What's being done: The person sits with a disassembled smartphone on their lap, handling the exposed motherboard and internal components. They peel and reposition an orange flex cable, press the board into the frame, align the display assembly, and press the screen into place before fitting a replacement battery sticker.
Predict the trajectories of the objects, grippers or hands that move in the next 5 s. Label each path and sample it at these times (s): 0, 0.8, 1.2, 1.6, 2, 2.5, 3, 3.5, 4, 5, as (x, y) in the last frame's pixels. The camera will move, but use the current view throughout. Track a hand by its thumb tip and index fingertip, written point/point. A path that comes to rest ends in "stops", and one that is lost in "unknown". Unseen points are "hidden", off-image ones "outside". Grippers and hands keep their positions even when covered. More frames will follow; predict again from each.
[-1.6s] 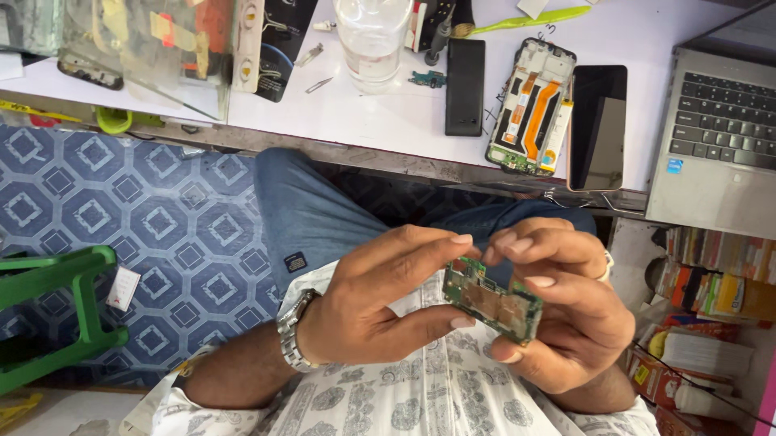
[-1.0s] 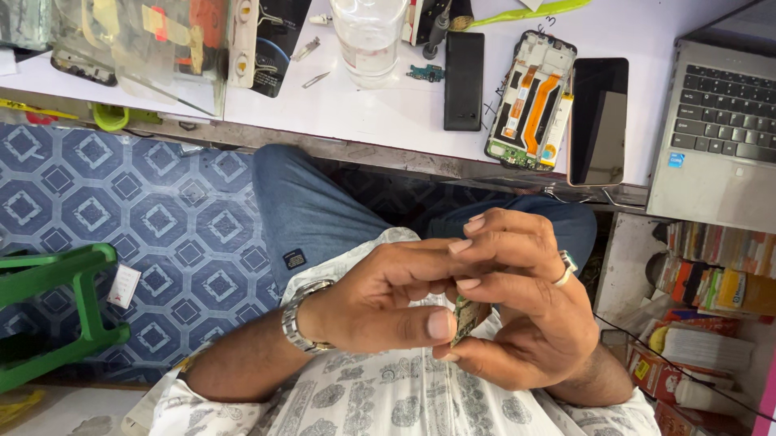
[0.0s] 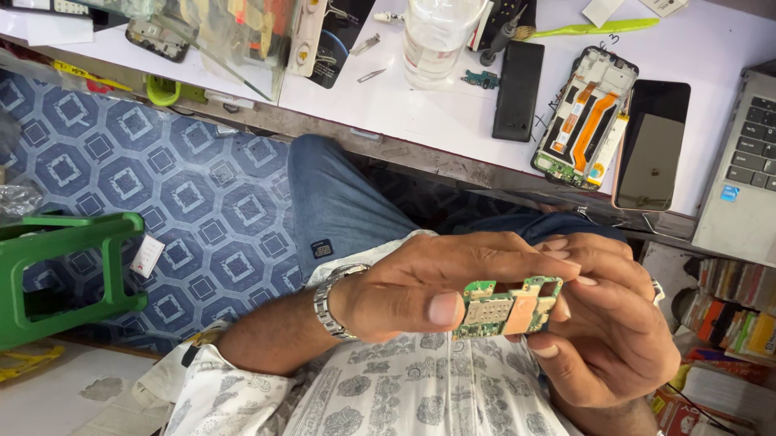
green phone motherboard: (509, 308) (512, 305) (508, 304) (504, 303) (517, 314) (541, 308) (512, 302) (508, 300) (509, 309) (468, 256)
left hand: (451, 302)/(547, 277) (456, 301)/(551, 271) (451, 301)/(546, 273) (449, 297)/(541, 271) (481, 321)/(544, 268) (493, 319)/(515, 254) (477, 342)/(490, 269) (473, 339)/(484, 268) (476, 346)/(487, 278) (458, 282)/(468, 226)
right hand: (540, 338)/(580, 272) (538, 332)/(578, 271) (534, 332)/(575, 275) (530, 330)/(570, 272) (489, 359)/(569, 297) (506, 361)/(565, 289) (511, 352)/(545, 263) (511, 341)/(553, 264) (518, 343)/(556, 279) (467, 277)/(479, 235)

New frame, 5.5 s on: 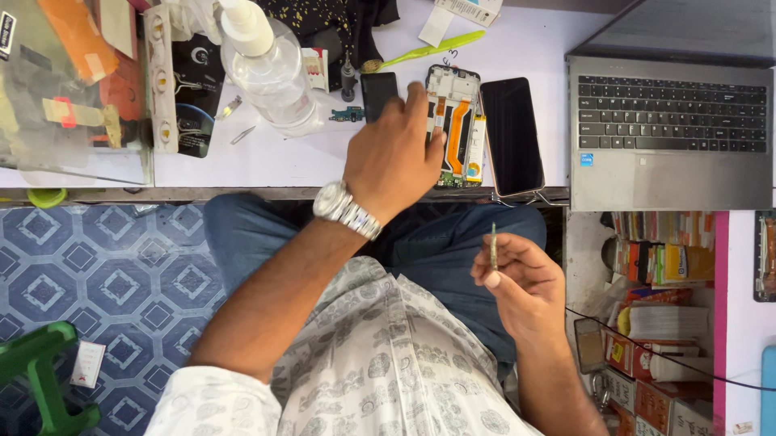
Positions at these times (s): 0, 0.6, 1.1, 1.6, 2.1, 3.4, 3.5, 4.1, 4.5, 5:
green phone motherboard: (493, 249) (489, 256) (498, 256) (518, 213) (444, 255) (432, 275) (435, 273) (439, 272) (450, 266) (455, 272)
phone display frame with orange flex cable: (451, 126) (449, 116) (434, 141) (393, 274) (407, 318) (420, 324) (421, 323) (425, 327) (428, 325) (436, 323)
left hand: (437, 139)/(416, 85) (433, 103)/(420, 109) (404, 129)/(412, 126) (370, 279)/(386, 246) (389, 327)/(401, 281) (406, 335)/(415, 290) (406, 335)/(415, 290) (410, 337)/(420, 290) (409, 337)/(419, 289) (414, 343)/(426, 293)
right hand: (488, 276)/(491, 241) (488, 283)/(487, 253) (498, 278)/(493, 269) (524, 226)/(509, 222) (469, 260)/(463, 232) (452, 277)/(447, 254) (456, 275)/(455, 250) (457, 266)/(457, 242) (456, 265)/(460, 236) (477, 269)/(465, 258)

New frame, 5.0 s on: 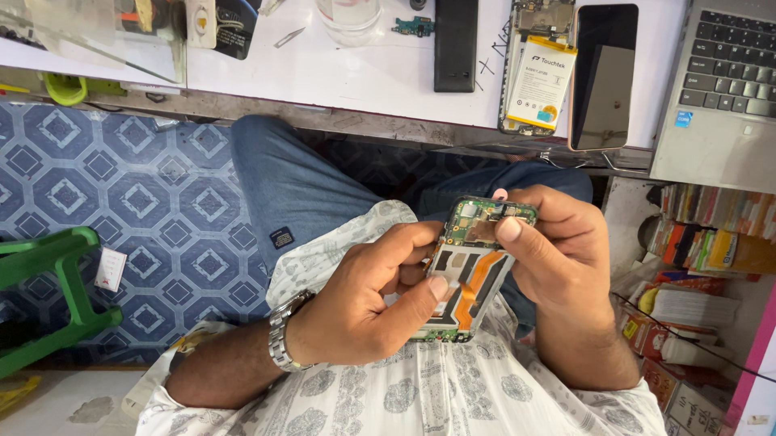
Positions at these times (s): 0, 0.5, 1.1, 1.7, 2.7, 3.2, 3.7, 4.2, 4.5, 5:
green phone motherboard: (489, 224) (494, 232) (492, 228) (490, 222) (491, 211) (489, 212) (487, 211) stops
phone display frame with orange flex cable: (467, 271) (472, 274) (474, 264) (471, 258) (472, 249) stops
left hand: (437, 288)/(455, 241) (461, 275)/(469, 213) (461, 256)/(468, 209) (460, 245)/(471, 208) (461, 235)/(473, 194) (458, 232)/(473, 189) (456, 232)/(465, 186) (453, 225)/(467, 187) (450, 226)/(463, 192) (450, 231)/(464, 186)
right hand: (511, 224)/(500, 212) (513, 238)/(504, 236) (508, 237)/(505, 230) (504, 227)/(503, 231) (505, 216)/(503, 217) (504, 220)/(505, 217) (500, 219)/(504, 214) (503, 210)/(501, 204) (502, 211)/(500, 206) (500, 215)/(496, 211)

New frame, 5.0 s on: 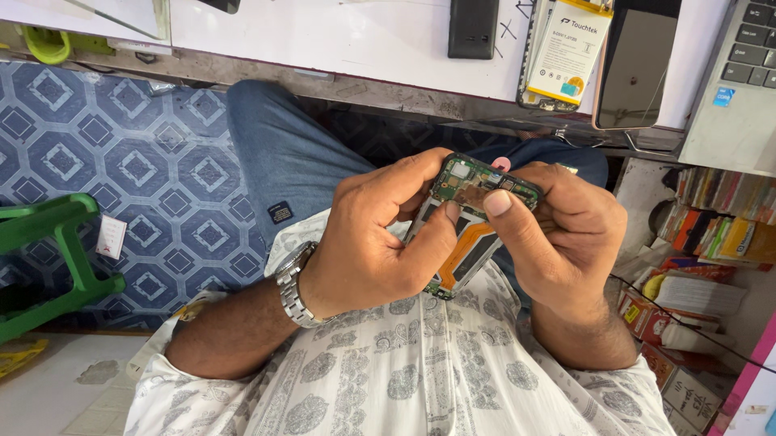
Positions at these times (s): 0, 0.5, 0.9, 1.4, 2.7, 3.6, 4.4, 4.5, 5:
green phone motherboard: (485, 187) (483, 187) (467, 171) (464, 194) (457, 194) (435, 177) (386, 228) (385, 230) (389, 235)
phone display frame with orange flex cable: (463, 229) (462, 232) (454, 215) (451, 236) (446, 233) (439, 218) (455, 238) stops
left hand: (448, 210)/(465, 163) (450, 217)/(464, 169) (438, 201)/(439, 156) (465, 226)/(448, 130) (472, 225)/(458, 123) (448, 206)/(426, 121) (407, 233)/(425, 177) (405, 235)/(423, 181) (413, 237)/(429, 187)
right hand: (501, 195)/(498, 191) (501, 197)/(498, 191) (494, 226)/(493, 207) (478, 249)/(478, 225) (472, 254)/(481, 203) (473, 258)/(474, 211) (482, 245)/(513, 222) (461, 248)/(490, 228) (464, 252)/(475, 237)

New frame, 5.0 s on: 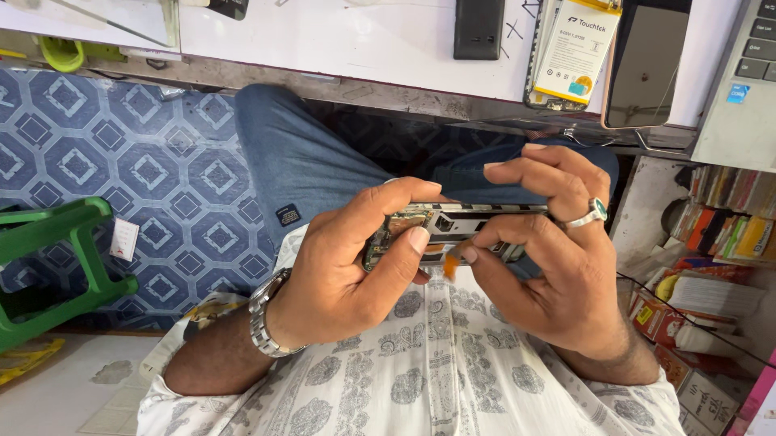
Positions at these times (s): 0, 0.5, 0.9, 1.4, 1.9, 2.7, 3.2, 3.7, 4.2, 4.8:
green phone motherboard: (395, 235) (400, 236) (405, 238) (411, 246) (414, 247) (417, 243) (424, 242) hidden hidden hidden
phone display frame with orange flex cable: (461, 236) (462, 238) (466, 238) (471, 238) (472, 235) (475, 234) (480, 222) (493, 249) (501, 268) (506, 279)
left hand: (419, 237)/(434, 188) (422, 241)/(440, 188) (423, 243)/(445, 189) (430, 261)/(438, 199) (442, 254)/(443, 197) (437, 251)/(442, 196) (447, 239)/(450, 186) (436, 266)/(456, 224) (439, 282)/(459, 251) (442, 283)/(462, 257)
right hand: (469, 251)/(480, 237) (462, 269)/(479, 270) (457, 248)/(463, 241) (461, 271)/(456, 246) (469, 274)/(462, 244) (465, 246)/(478, 240) (469, 239)/(489, 241) (484, 247)/(498, 263) (474, 281)/(491, 289) (486, 286)/(498, 297)

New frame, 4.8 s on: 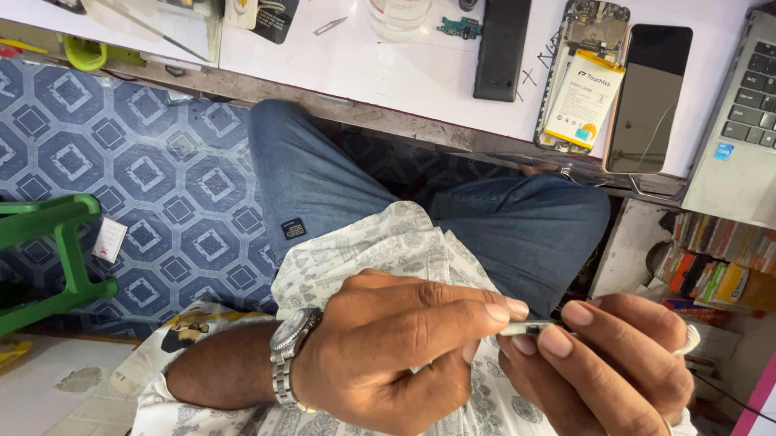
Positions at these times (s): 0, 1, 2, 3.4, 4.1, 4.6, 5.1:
green phone motherboard: hidden hidden hidden hidden (427, 300) (445, 370) outside
phone display frame with orange flex cable: (526, 329) (560, 367) (555, 365) (566, 380) (495, 314) (512, 366) (533, 428)
left hand: (461, 331)/(493, 310) (499, 401)/(517, 380) (487, 388)/(515, 369) outside/(530, 420) (455, 311)/(474, 256) (438, 411)/(476, 319) (446, 405)/(463, 380)
right hand: (497, 332)/(511, 346) (549, 373)/(552, 402) (543, 357)/(538, 386) (597, 382)/(597, 404) (479, 328)/(471, 309) (530, 419)/(500, 334) outside/(531, 384)

